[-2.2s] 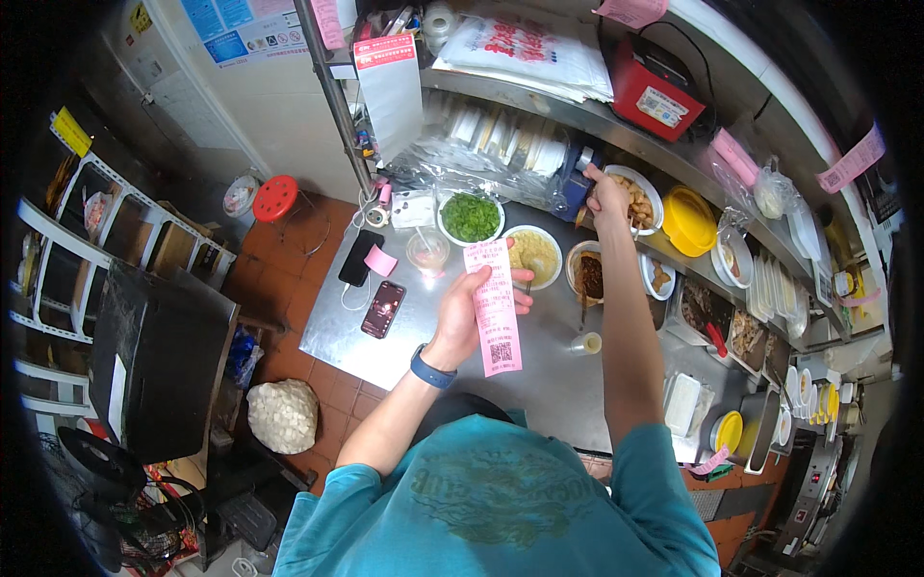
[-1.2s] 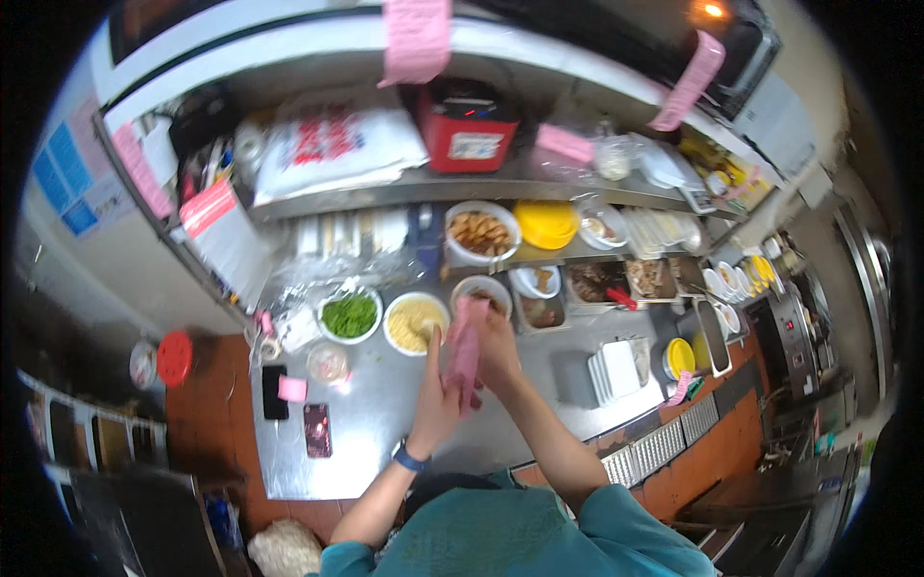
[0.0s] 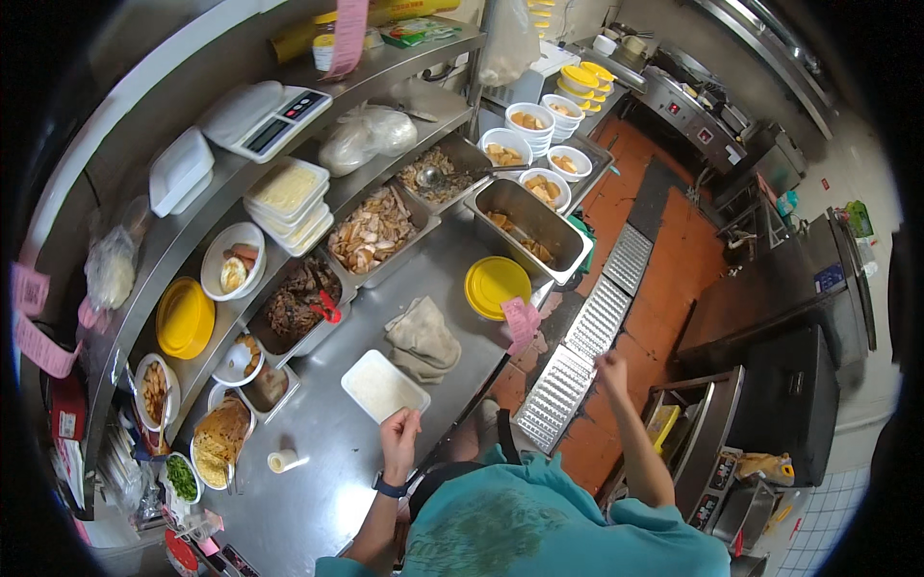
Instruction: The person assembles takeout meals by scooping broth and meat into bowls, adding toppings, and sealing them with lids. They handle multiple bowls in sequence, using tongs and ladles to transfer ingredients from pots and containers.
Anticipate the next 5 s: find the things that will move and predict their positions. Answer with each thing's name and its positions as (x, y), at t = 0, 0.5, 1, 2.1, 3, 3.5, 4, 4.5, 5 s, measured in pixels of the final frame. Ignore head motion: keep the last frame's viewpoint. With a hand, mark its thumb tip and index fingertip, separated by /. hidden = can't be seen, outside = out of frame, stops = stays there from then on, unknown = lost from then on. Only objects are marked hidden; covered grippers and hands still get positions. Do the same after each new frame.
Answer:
white takeout bowl of food: (569, 163) (567, 165) (583, 164) (462, 365) (471, 305) (465, 286) (479, 269) (476, 279) (484, 271)
red-handled steel tongs: (321, 303) (321, 303) (321, 303) (330, 289) (531, 234) (534, 229) (553, 230) (546, 228) (535, 241)
left hand: (414, 412)/(413, 433) (444, 385)/(453, 400) (472, 327)/(481, 334) (443, 385)/(431, 383) (440, 328)/(438, 323) (435, 306)/(431, 303) (442, 285)/(447, 283) (437, 299)/(441, 294) (443, 288)/(446, 288)
right hand: (595, 357)/(593, 363) (576, 178)/(570, 185) (593, 192)/(593, 199) (350, 295)/(352, 289) (547, 244)/(559, 258) (556, 239)/(560, 252) (575, 242)/(583, 256) (562, 236)/(567, 247) (557, 244)/(561, 240)

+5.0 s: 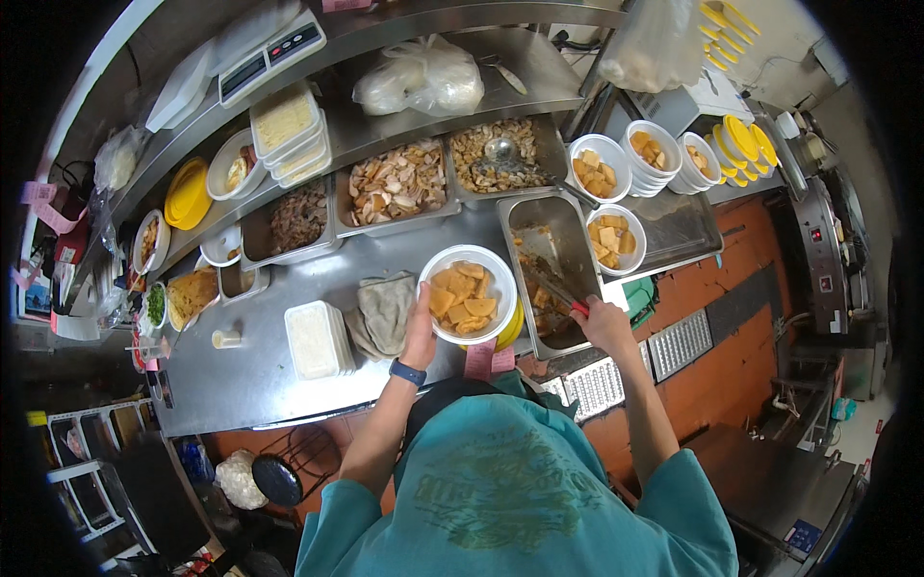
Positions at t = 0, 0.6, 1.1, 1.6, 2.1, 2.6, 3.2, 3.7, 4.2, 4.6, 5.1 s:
white takeout bowl of food: (468, 294) (462, 295) (433, 320) (413, 301) (398, 285) (399, 270) (406, 276) (390, 290) (314, 318) (302, 318) (304, 317)
red-handled steel tongs: (559, 291) (539, 325) (473, 231) (397, 214) (406, 208) (426, 210) (420, 265) (349, 223) (316, 226) (308, 219) (312, 204)
left hand: (421, 283)/(437, 280) (416, 288)/(429, 282) (379, 323)/(398, 313) (368, 302)/(389, 293) (357, 288)/(376, 279) (358, 275)/(374, 268) (364, 280)/(384, 271) (346, 294)/(365, 283) (273, 337)/(297, 322) (264, 340)/(287, 324) unknown
right hand: (579, 310)/(591, 307) (590, 351)/(592, 341) (518, 252)/(528, 263) (414, 218)/(439, 202) (436, 216)/(455, 218) (458, 214)/(468, 231) (477, 283)/(485, 264) (404, 241)/(415, 233) (335, 229)/(344, 210) (332, 221)/(343, 201) (323, 207)/(338, 195)

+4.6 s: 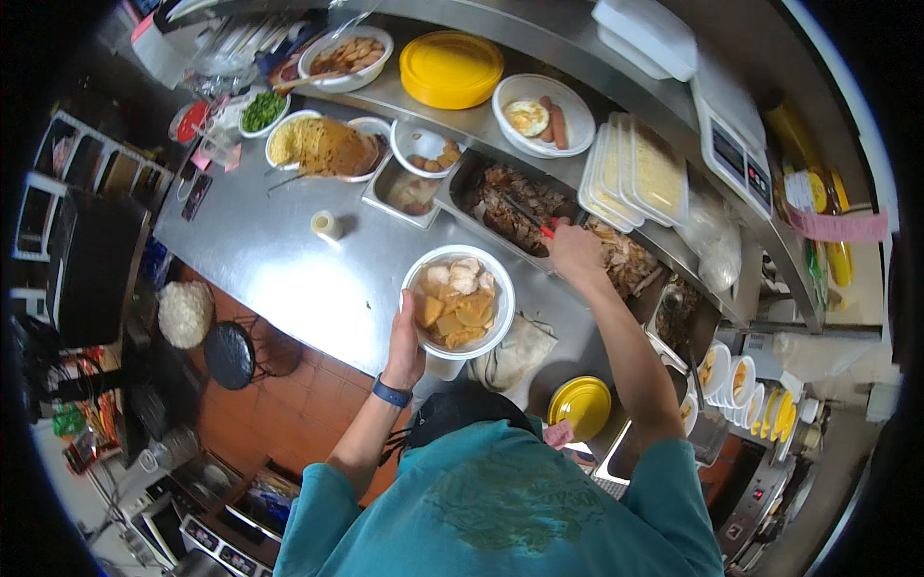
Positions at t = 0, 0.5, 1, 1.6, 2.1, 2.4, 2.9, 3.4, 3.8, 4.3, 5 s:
white takeout bowl of food: (458, 301) (462, 303) (466, 306) (465, 288) (480, 280) (481, 284) (466, 292) (485, 350) (521, 392) (550, 394) (578, 385)
red-handled steel tongs: (530, 216) (535, 201) (522, 228) (557, 255) (539, 330) (551, 332) (565, 270) (544, 246) stops
right hand: (544, 238)/(564, 229) (540, 213)/(555, 213) (540, 241)/(561, 243) (583, 282)/(589, 278) (595, 372)/(602, 346) (603, 376)/(611, 347) (573, 288)/(581, 290) (695, 379)/(698, 375) (681, 358)/(685, 346) (674, 365)/(676, 353) (690, 364)/(680, 366)

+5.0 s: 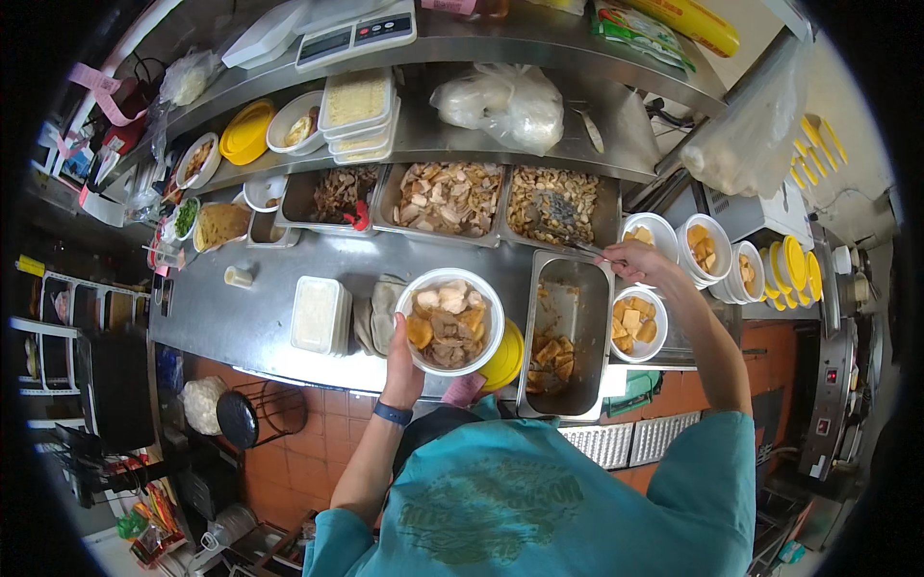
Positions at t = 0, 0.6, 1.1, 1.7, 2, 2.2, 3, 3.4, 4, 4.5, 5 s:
white takeout bowl of food: (449, 322) (485, 285) (506, 276) (493, 275) (450, 309) (365, 382) outside outside outside outside outside
steel serving ladle: (572, 241) (601, 250) (568, 298) (572, 274) (568, 229) hidden hidden hidden hidden hidden hidden
left hand: (397, 315)/(425, 304) (436, 273)/(458, 269) (452, 260)/(477, 256) (439, 264)/(463, 257) (388, 310)/(418, 298) (317, 398)/(339, 375) outside outside outside outside outside
right hand: (605, 253)/(598, 262) (655, 292)/(638, 295) (645, 402)/(643, 370) (652, 390)/(633, 380) (614, 273)/(596, 264) (579, 231)/(557, 225) outside outside outside outside outside

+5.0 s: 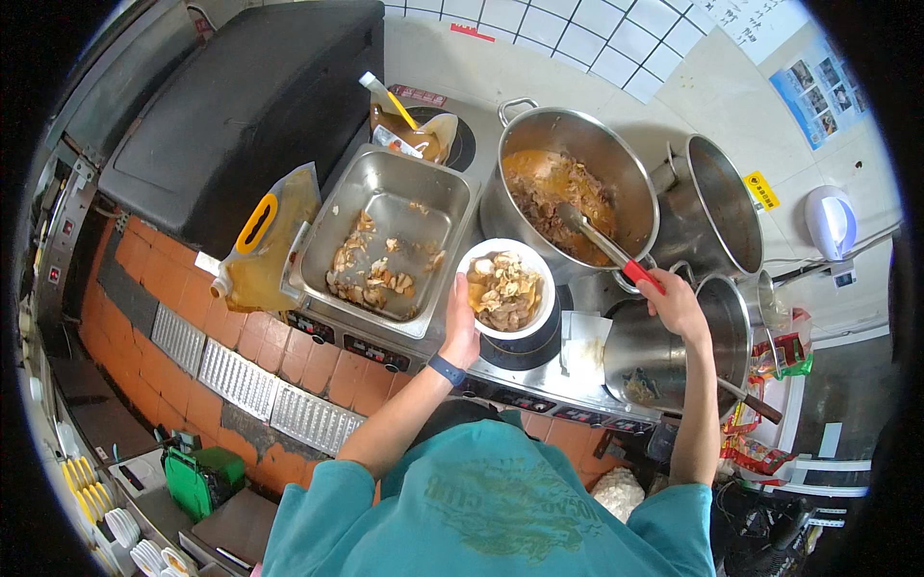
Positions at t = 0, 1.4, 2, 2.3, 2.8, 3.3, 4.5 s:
white takeout bowl of food: (505, 288) (509, 300) (510, 295) (517, 298) (512, 298) (519, 323) (587, 382)
red-handled steel tongs: (609, 248) (584, 221) (618, 253) (629, 258) (605, 333) (389, 288) (407, 299)
long soup ladle with wooden grip: (733, 391) (733, 391) (733, 391) (733, 391) (733, 391) (733, 391) (686, 388)
left hand: (458, 275)/(475, 270) (457, 286)/(481, 282) (463, 279)/(484, 277) (469, 279)/(490, 276) (462, 280)/(486, 279) (467, 314)/(480, 314) (556, 365)/(571, 354)
right hand: (644, 281)/(646, 289) (601, 245)/(618, 246) (647, 286)/(647, 299) (668, 310)/(662, 316) (648, 378)/(650, 364) (419, 298)/(430, 284) (711, 431)/(712, 444)

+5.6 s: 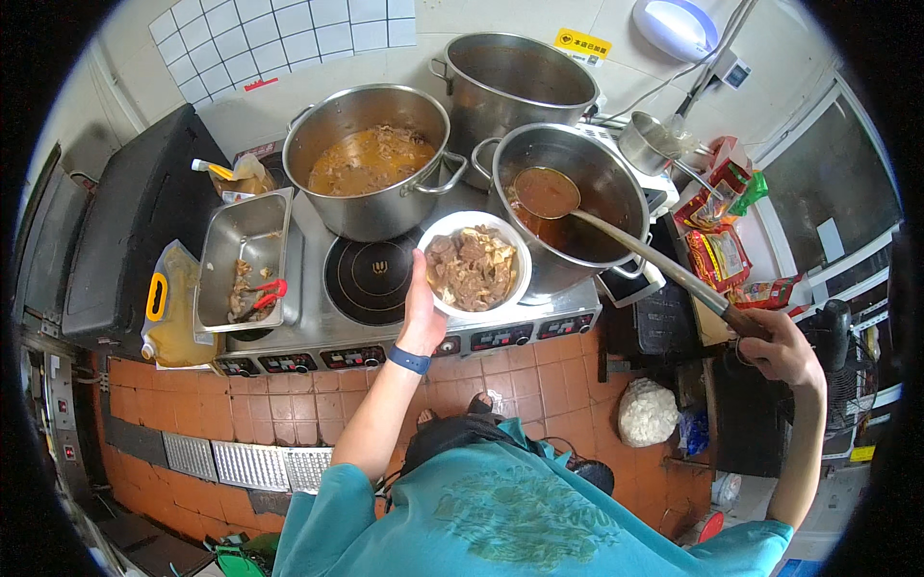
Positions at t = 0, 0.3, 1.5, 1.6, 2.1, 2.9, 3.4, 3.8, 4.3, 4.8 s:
white takeout bowl of food: (472, 265) (474, 263) (467, 256) (466, 254) (463, 273) (474, 263) (475, 268) (473, 272) (417, 376) (366, 549)
long soup ladle with wooden grip: (635, 247) (648, 263) (611, 252) (622, 246) (602, 217) (650, 249) (617, 290) (625, 238) hidden hidden
left hand: (415, 249)/(444, 246) (415, 239)/(445, 237) (404, 238)/(436, 234) (404, 238)/(436, 235) (405, 257)/(435, 253) (414, 246)/(444, 242) (414, 249)/(447, 246) (410, 265)/(436, 254) (374, 409)/(383, 379) outside/(347, 557)
right hand: (745, 348)/(735, 322) (774, 394)/(765, 359) (751, 397)/(758, 350) (750, 380)/(750, 352) (685, 266)/(673, 242) (770, 365)/(767, 337) (744, 432)/(756, 389) (748, 336)/(745, 306) (568, 253)/(551, 223) (387, 508)/(379, 485)

